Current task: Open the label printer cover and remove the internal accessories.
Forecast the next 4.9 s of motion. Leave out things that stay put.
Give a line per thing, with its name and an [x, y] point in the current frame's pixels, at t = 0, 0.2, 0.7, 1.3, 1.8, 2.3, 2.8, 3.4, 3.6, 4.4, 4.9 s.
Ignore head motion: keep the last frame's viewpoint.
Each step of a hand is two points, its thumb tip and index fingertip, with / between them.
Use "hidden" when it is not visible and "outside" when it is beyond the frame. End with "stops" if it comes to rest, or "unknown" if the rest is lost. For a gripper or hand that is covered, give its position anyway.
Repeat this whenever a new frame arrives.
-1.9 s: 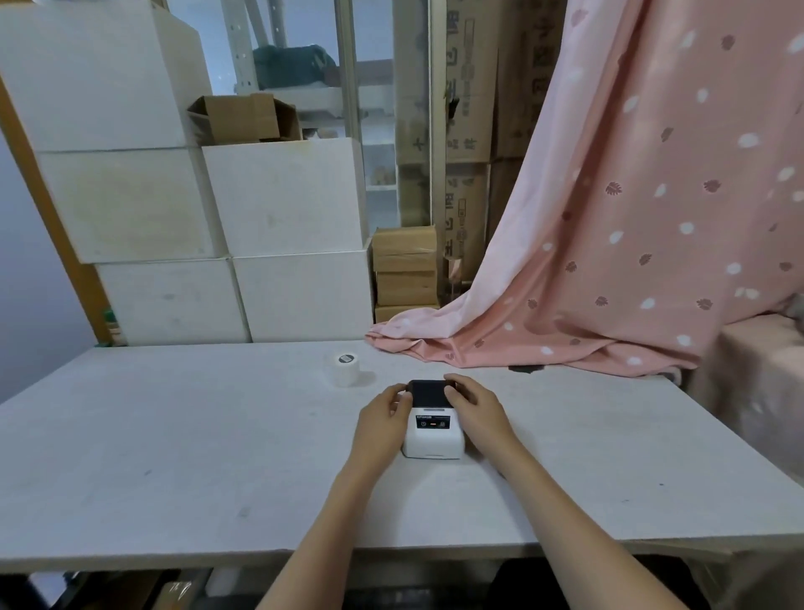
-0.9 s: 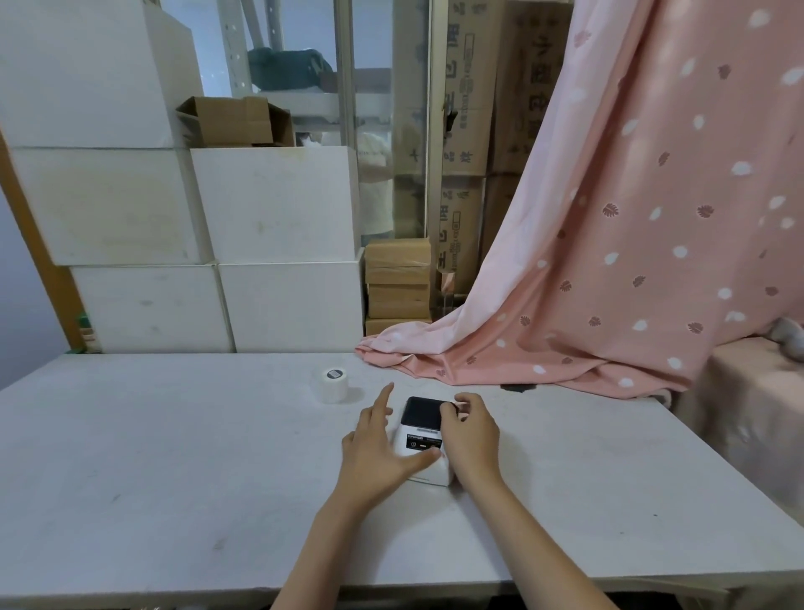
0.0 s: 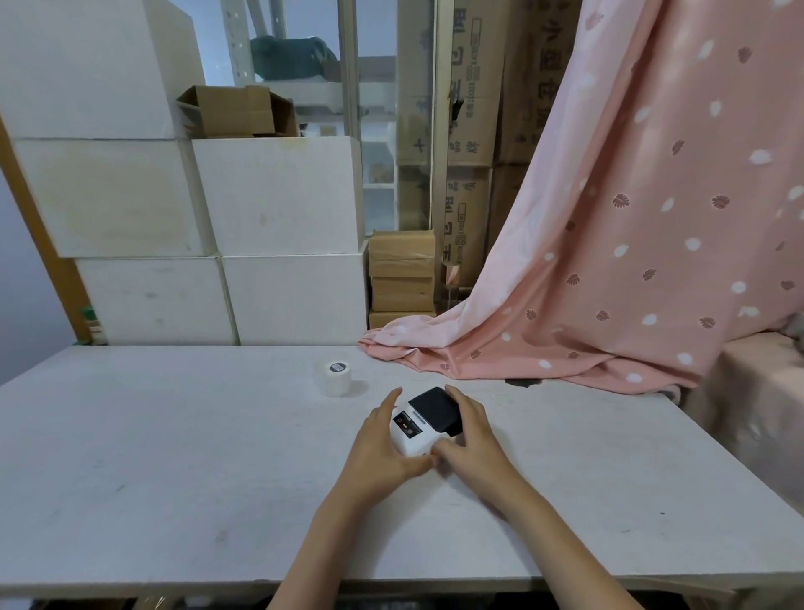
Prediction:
white label printer with black cover: [425, 421] [423, 422] [423, 423] [424, 423] [427, 427] [426, 431] [440, 428] [437, 447] [446, 442] [448, 447] [450, 440]
small white tube insert: hidden hidden hidden hidden hidden hidden [434, 429] [434, 429] [434, 429] [444, 413] [450, 404]
left hand: [438, 455]/[401, 384] [437, 456]/[399, 390] [440, 456]/[418, 414] [438, 456]/[419, 412] [447, 457]/[418, 404] [448, 459]/[429, 417] [443, 457]/[423, 422] [395, 421]/[421, 411] [409, 447]/[433, 424] [429, 449]/[433, 432] [427, 447]/[428, 434]
right hand: [437, 445]/[443, 385] [437, 446]/[438, 387] [438, 448]/[437, 390] [438, 449]/[437, 389] [442, 454]/[437, 385] [443, 463]/[428, 405] [475, 426]/[463, 392] [451, 420]/[476, 398] [451, 423]/[454, 400] [449, 429]/[444, 430] [453, 403]/[454, 405]

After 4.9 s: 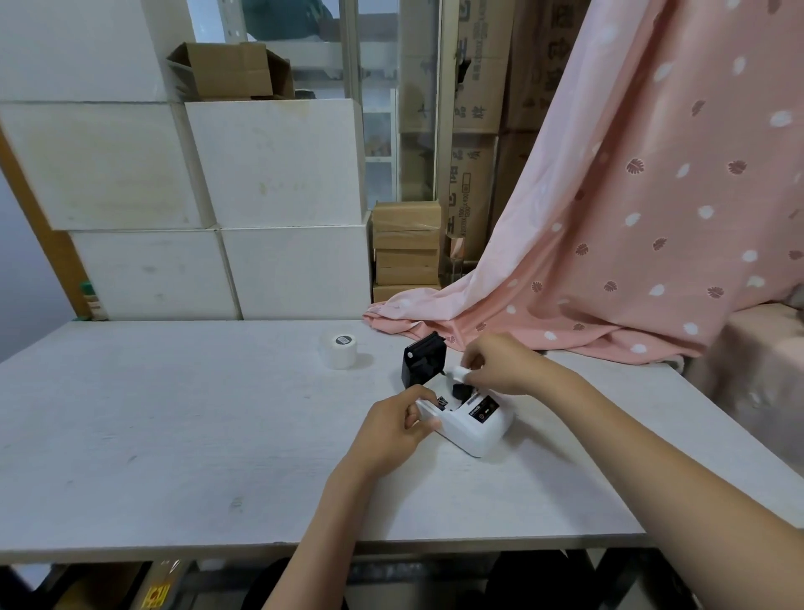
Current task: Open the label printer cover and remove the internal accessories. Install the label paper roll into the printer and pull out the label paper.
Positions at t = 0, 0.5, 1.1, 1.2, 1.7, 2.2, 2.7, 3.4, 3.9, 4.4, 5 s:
white label printer with black cover: [461, 409] [463, 405] [446, 397] stops
white label paper roll: [342, 351] [342, 351] [342, 351] [342, 351] [342, 351] [342, 348] [341, 341] [367, 309] [402, 310] [411, 319] [424, 336]
small white tube insert: [460, 374] [517, 394] hidden hidden hidden [518, 399] stops
left hand: [437, 416]/[437, 404] [429, 404]/[442, 392] [430, 393]/[419, 370] [427, 395]/[420, 376] [420, 389]/[413, 378] [331, 353]/[331, 336] [318, 346]/[325, 331] [355, 314]/[356, 290] [397, 315]/[393, 294] [413, 309]/[395, 317] [420, 330]/[419, 338]
right hand: [461, 373]/[463, 375] [520, 400]/[531, 407] [474, 394]/[474, 393] [470, 396]/[472, 394] [469, 392]/[472, 374] [369, 344]/[365, 330] [335, 353]/[346, 348] [361, 318]/[364, 310] [410, 315]/[397, 303] [412, 338]/[403, 306] [425, 359]/[412, 325]

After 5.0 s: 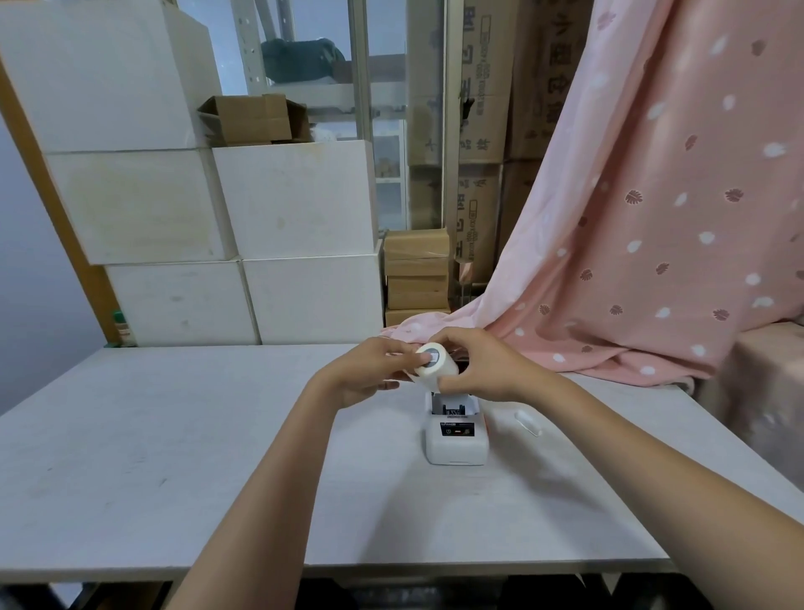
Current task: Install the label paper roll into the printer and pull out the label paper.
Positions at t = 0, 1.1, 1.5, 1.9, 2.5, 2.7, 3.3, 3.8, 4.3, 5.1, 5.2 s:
white label paper roll: [435, 365] [446, 344] [441, 333] [440, 336] [450, 348] [464, 357] [466, 380] [459, 389] [456, 397] [447, 403] [447, 403]
left hand: [431, 358]/[430, 365] [443, 342]/[440, 354] [447, 343]/[450, 347] [448, 350]/[449, 347] [429, 377]/[436, 365] [397, 422]/[442, 393] [453, 432]/[455, 401] [437, 427]/[449, 401] [438, 428]/[436, 418] stops
right hand: [436, 387]/[423, 353] [439, 363]/[446, 328] [455, 354]/[449, 323] [450, 338]/[447, 328] [453, 346]/[461, 340] [465, 353]/[472, 343] [470, 379]/[493, 374] [454, 381]/[455, 367] [454, 385]/[455, 367] [452, 411]/[446, 394] [453, 410]/[449, 394]

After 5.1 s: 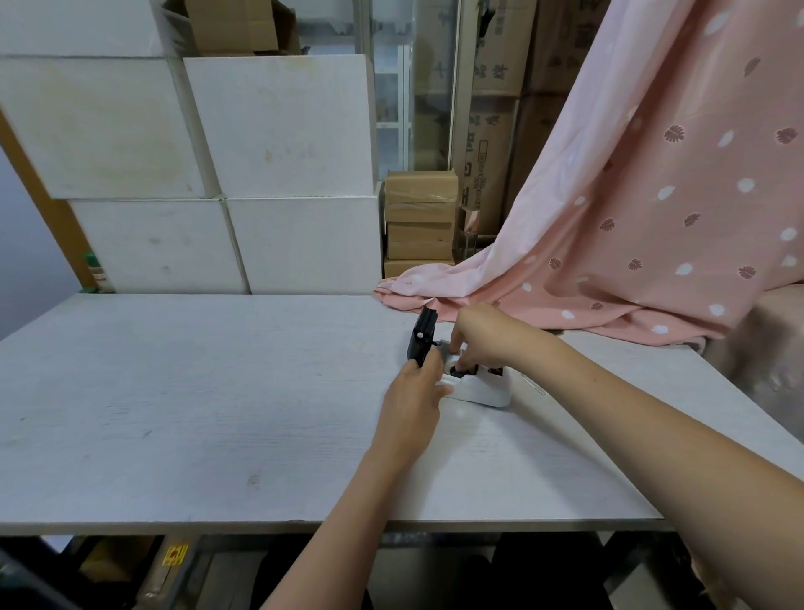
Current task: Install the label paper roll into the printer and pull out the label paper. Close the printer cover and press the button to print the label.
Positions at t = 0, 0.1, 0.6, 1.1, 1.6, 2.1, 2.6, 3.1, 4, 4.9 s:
white label printer with black cover: [465, 377] [465, 377] [463, 377] [465, 376] [470, 372] [465, 373] [467, 374] [471, 374] [480, 374] [483, 373]
white label paper roll: [452, 358] [453, 358] [454, 358] [459, 357] [466, 354] [459, 358] [463, 360] [463, 359] [486, 359] hidden
left hand: [441, 383]/[445, 370] [441, 385]/[445, 370] [443, 384]/[441, 368] [444, 387]/[448, 362] [445, 389]/[459, 350] [423, 374]/[432, 364] [421, 370]/[410, 329] [424, 373]/[414, 326] [449, 391]/[451, 337] [448, 396]/[470, 355]
right hand: [457, 367]/[451, 349] [458, 367]/[454, 349] [460, 363]/[450, 347] [468, 362]/[446, 342] [469, 335]/[476, 317] [476, 352]/[480, 362] [509, 364]/[508, 371] [532, 371]/[532, 376] [534, 368]/[535, 369] [529, 367]/[507, 356]

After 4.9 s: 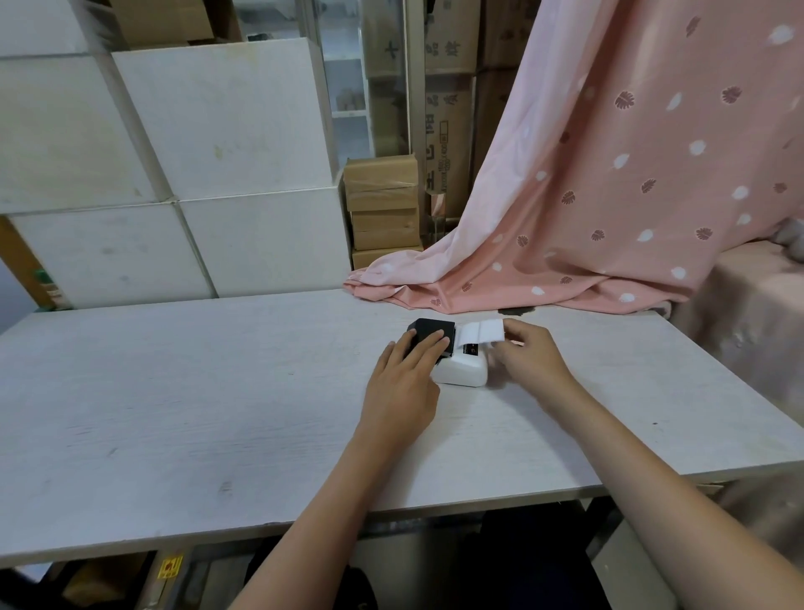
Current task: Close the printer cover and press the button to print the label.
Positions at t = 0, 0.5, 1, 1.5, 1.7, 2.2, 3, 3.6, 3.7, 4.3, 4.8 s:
white label printer with black cover: [450, 356] [450, 357] [447, 357] [424, 358] stops
left hand: [421, 382]/[440, 340] [416, 378]/[439, 341] [437, 370]/[434, 341] [401, 353]/[400, 325] stops
right hand: [499, 346]/[476, 337] [487, 338]/[477, 348] [492, 348]/[473, 352] [454, 347]/[450, 351] [450, 342]/[451, 318] [438, 360]/[424, 327] stops

